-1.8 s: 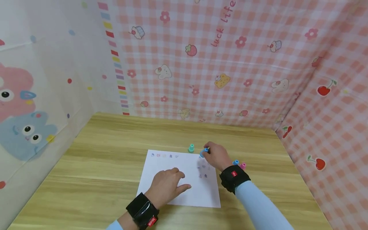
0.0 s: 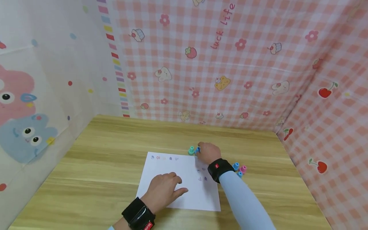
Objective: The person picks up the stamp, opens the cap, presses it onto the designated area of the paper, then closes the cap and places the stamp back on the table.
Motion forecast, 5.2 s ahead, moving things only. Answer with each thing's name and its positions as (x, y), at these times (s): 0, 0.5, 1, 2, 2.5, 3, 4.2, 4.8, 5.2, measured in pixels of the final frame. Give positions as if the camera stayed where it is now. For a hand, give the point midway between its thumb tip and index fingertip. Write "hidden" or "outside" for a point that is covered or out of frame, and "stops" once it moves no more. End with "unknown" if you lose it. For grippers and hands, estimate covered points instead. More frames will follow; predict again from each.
blue stamp: (240, 174) (240, 174) (240, 174) (240, 174) (240, 176) (239, 177) (215, 177) (195, 184) (193, 186)
blue stamp cap: hidden hidden hidden hidden hidden hidden (211, 178) (191, 185) (188, 186)
right hand: (196, 147) (201, 148) (214, 147) (235, 170) (235, 173) (234, 173) (210, 174) (191, 180) (188, 181)

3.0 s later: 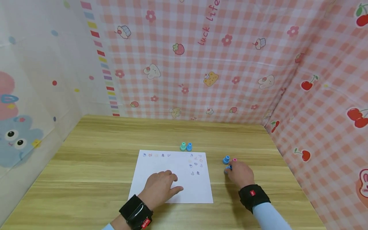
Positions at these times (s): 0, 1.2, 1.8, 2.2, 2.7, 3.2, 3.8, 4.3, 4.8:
blue stamp: (228, 169) (205, 171) (185, 178) (183, 180) (183, 180) (183, 181) (183, 180) (182, 175) (196, 164)
blue stamp cap: hidden (202, 172) (182, 180) (179, 181) (180, 181) (180, 182) (180, 181) (178, 177) (176, 176)
right hand: (225, 166) (201, 168) (183, 175) (180, 176) (181, 176) (183, 176) (182, 176) (182, 171) (194, 162)

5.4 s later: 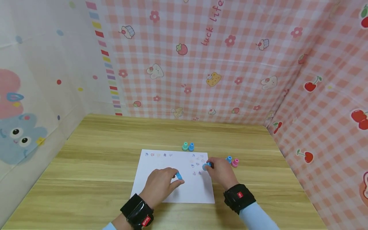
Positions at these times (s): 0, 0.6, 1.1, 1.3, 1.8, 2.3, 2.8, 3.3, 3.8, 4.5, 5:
blue stamp: (206, 165) (207, 169) (206, 170) (206, 171) (206, 170) (206, 170) (207, 170) (206, 170) (206, 166) (190, 171) (187, 174)
right hand: (203, 164) (203, 168) (202, 169) (202, 169) (202, 170) (202, 170) (202, 170) (202, 170) (202, 165) (188, 168) (185, 171)

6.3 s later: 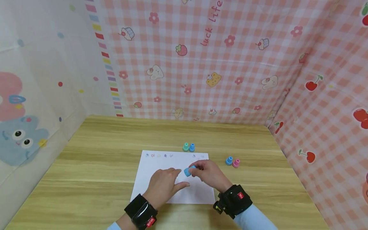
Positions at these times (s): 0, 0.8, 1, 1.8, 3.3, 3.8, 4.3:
blue stamp: (189, 171) (203, 148) (201, 147) stops
blue stamp cap: (187, 172) (201, 150) (200, 149) stops
left hand: (184, 178) (179, 182) (179, 183) (178, 183) (181, 184) stops
right hand: (188, 166) (201, 144) (200, 143) (196, 145) (229, 150) (232, 159) (232, 162)

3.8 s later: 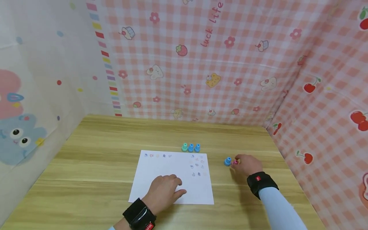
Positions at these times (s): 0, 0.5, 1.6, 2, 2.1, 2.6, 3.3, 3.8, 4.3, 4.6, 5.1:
pink stamp: (235, 163) (234, 164) (218, 167) (202, 174) (198, 175) (186, 179) (185, 180) (193, 174) (202, 163) (202, 165) (202, 167)
pink stamp cap: hidden hidden (216, 169) (199, 175) (195, 177) (182, 181) (182, 182) stops
right hand: (230, 160) (230, 163) (214, 166) (198, 171) (194, 173) (182, 177) (184, 176) (191, 170) (200, 161) (201, 163) (198, 165)

